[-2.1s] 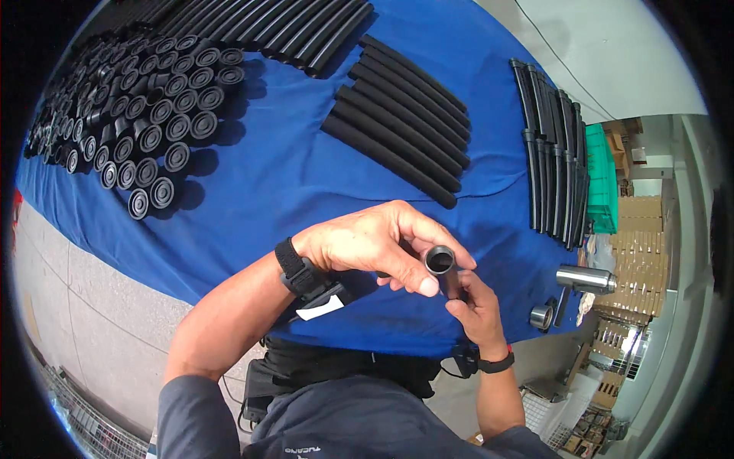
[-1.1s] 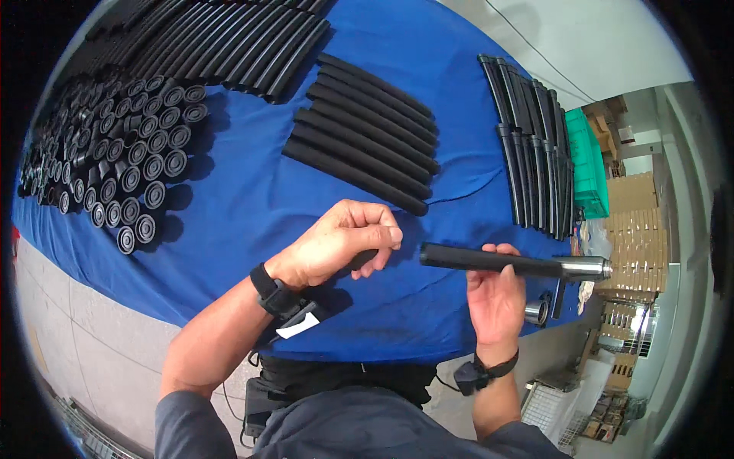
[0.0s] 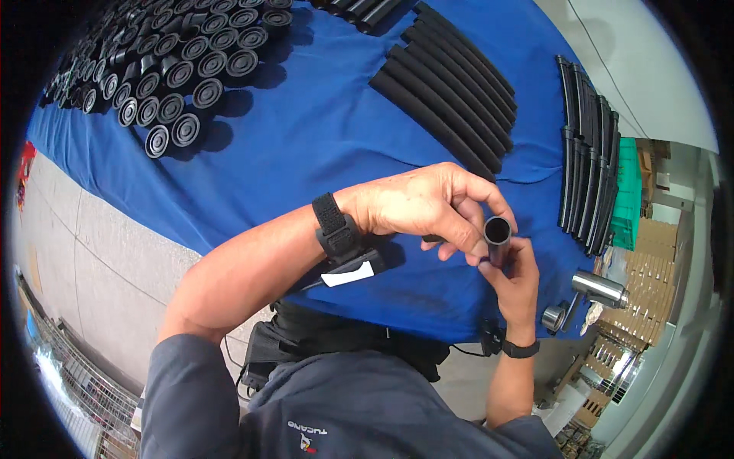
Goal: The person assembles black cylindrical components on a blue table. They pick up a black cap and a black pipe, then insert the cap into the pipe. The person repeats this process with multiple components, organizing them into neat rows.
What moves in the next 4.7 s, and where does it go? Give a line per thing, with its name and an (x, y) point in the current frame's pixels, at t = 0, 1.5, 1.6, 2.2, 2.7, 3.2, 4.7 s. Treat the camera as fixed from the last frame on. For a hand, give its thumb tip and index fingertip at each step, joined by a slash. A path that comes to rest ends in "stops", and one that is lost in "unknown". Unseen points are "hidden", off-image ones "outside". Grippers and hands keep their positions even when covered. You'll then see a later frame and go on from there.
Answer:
black pipe: (498, 243) (518, 256) (519, 255) (509, 257) (510, 260) (454, 238) (428, 235)
black round cap: (434, 238) (463, 191) (463, 188) (466, 209) (470, 200) (448, 152) (402, 152)
left hand: (474, 254)/(507, 234) (476, 187)/(505, 168) (468, 172)/(497, 157) (476, 165)/(500, 206) (476, 162)/(499, 188) (444, 101)/(470, 145) (387, 70)/(406, 129)
right hand: (482, 264)/(498, 246) (512, 290)/(489, 274) (514, 290)/(490, 273) (506, 286)/(485, 273) (505, 291)/(485, 277) (457, 289)/(429, 278) (439, 274)/(413, 282)

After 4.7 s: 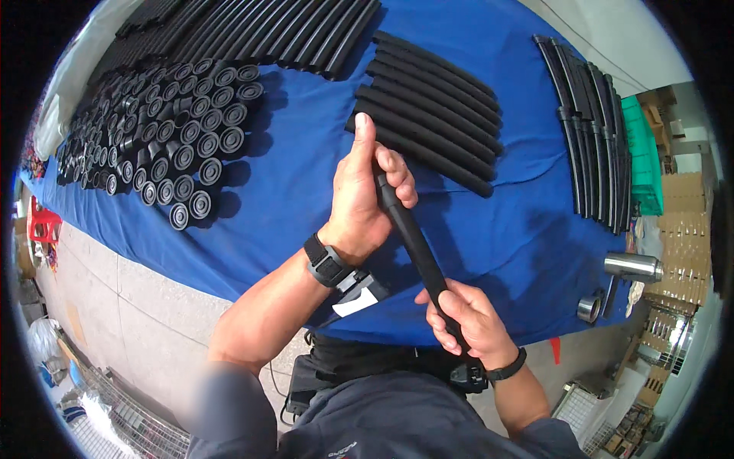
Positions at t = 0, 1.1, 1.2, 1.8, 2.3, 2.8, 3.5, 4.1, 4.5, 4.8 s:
black pipe: (423, 258) (417, 251) (418, 246) (417, 247) (418, 256) (421, 248) (412, 254) (431, 266) (458, 264) (451, 256)
black round cap: (383, 187) (376, 177) (372, 176) (366, 180) (368, 179) (367, 179) (350, 178) (383, 186) (416, 182) (413, 185)
left hand: (352, 116)/(382, 165) (349, 107)/(383, 145) (353, 109)/(378, 147) (351, 115)/(367, 154) (351, 112)/(365, 150) (351, 114)/(366, 154) (336, 108)/(345, 154) (335, 110)/(388, 166) (450, 196)/(435, 197) (446, 194)/(430, 197)
right hand: (445, 291)/(423, 302) (432, 293)/(422, 273) (427, 292)/(431, 265) (424, 291)/(441, 267) (419, 299)/(433, 285) (445, 287)/(453, 252) (433, 288)/(445, 272) (437, 317)/(416, 297) (475, 310)/(445, 300) (462, 301)/(445, 293)

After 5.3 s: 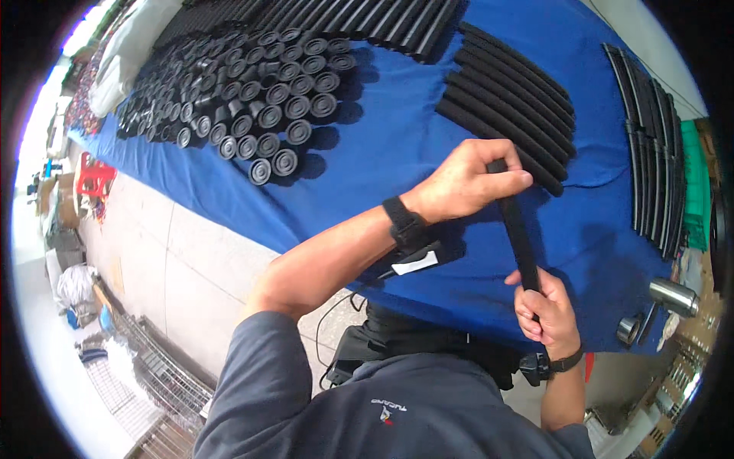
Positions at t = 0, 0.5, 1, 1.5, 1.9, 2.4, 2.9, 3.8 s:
black pipe: (522, 244) (526, 245) (527, 243) (513, 241) (506, 237) (514, 232) (508, 233) (511, 239)
black round cap: (498, 169) (496, 166) (496, 160) (475, 151) (472, 150) (478, 153) (478, 156) (483, 163)
left hand: (529, 181)/(514, 184) (528, 181)/(512, 184) (525, 171)/(511, 177) (506, 157)/(492, 166) (504, 160)/(489, 165) (508, 167)/(492, 168) (509, 170)/(493, 171) (514, 177)/(498, 183)
right hand: (522, 292)/(511, 282) (545, 289)/(523, 273) (544, 286)/(511, 279) (520, 290)/(506, 282) (504, 298)/(502, 279) (513, 280)/(527, 256) (510, 287)/(518, 271) (514, 298)/(513, 269)

